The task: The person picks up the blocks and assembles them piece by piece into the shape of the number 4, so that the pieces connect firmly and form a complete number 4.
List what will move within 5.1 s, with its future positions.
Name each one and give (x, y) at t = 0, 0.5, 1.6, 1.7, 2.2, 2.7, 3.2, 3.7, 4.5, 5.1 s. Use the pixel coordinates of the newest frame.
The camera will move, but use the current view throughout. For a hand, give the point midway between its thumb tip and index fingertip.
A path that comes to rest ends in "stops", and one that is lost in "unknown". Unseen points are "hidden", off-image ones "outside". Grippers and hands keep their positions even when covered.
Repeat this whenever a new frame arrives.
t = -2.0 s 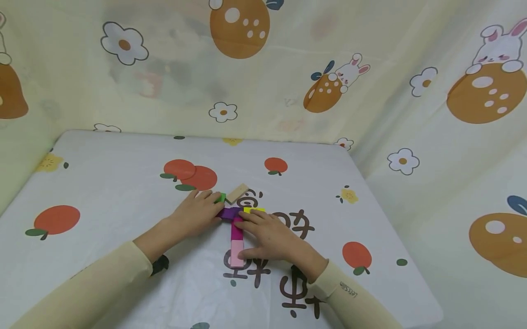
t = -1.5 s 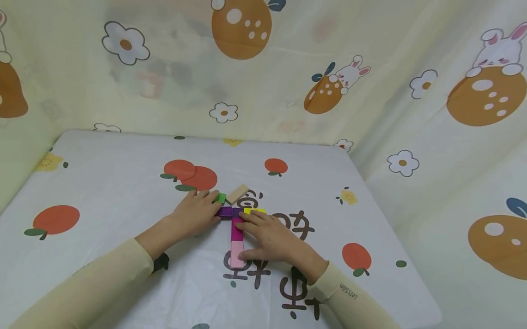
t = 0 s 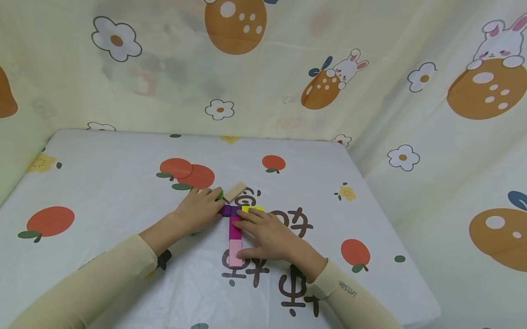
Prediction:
left hand: (232, 210) (233, 210) (243, 233) stops

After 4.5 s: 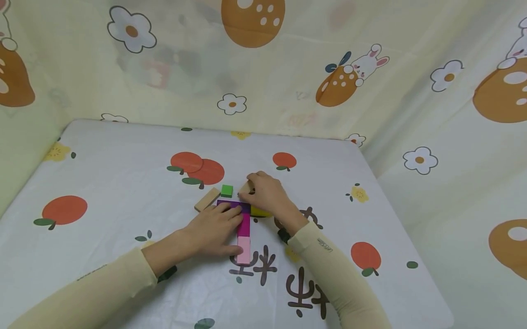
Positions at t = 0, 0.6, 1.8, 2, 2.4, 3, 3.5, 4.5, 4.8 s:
right hand: (253, 185) (254, 189) (252, 189) (254, 197) (256, 218) (249, 225) (249, 224) unknown

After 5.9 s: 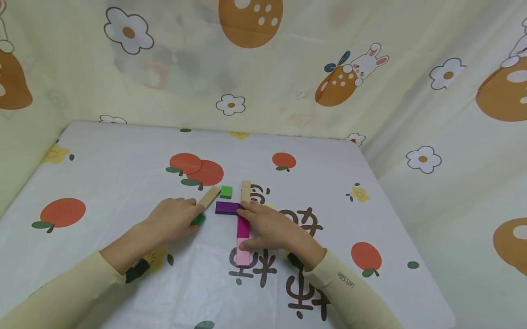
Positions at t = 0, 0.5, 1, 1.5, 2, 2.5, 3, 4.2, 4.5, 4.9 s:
long plain wooden block: (208, 197) (212, 191) (214, 188) stops
dark green cube: (198, 219) (205, 210) (208, 206) (210, 206) (211, 205) (210, 204) stops
left hand: (210, 219) (215, 211) (218, 207) (219, 205) (221, 204) (231, 217) (236, 226) (234, 238) stops

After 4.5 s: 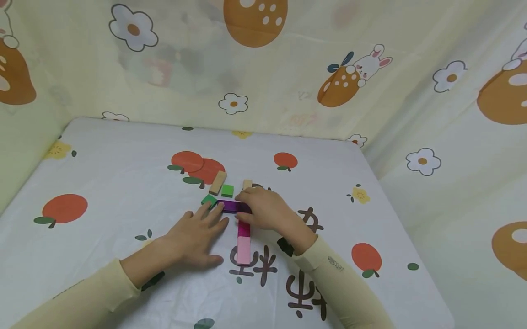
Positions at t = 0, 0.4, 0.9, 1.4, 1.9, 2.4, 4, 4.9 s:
light green cube: (227, 190) (227, 190) (227, 190) (227, 190) hidden hidden (228, 192) (230, 179)
right hand: (246, 207) (236, 189) (224, 185) (227, 186) (227, 188) (227, 187) (240, 192) (243, 178)

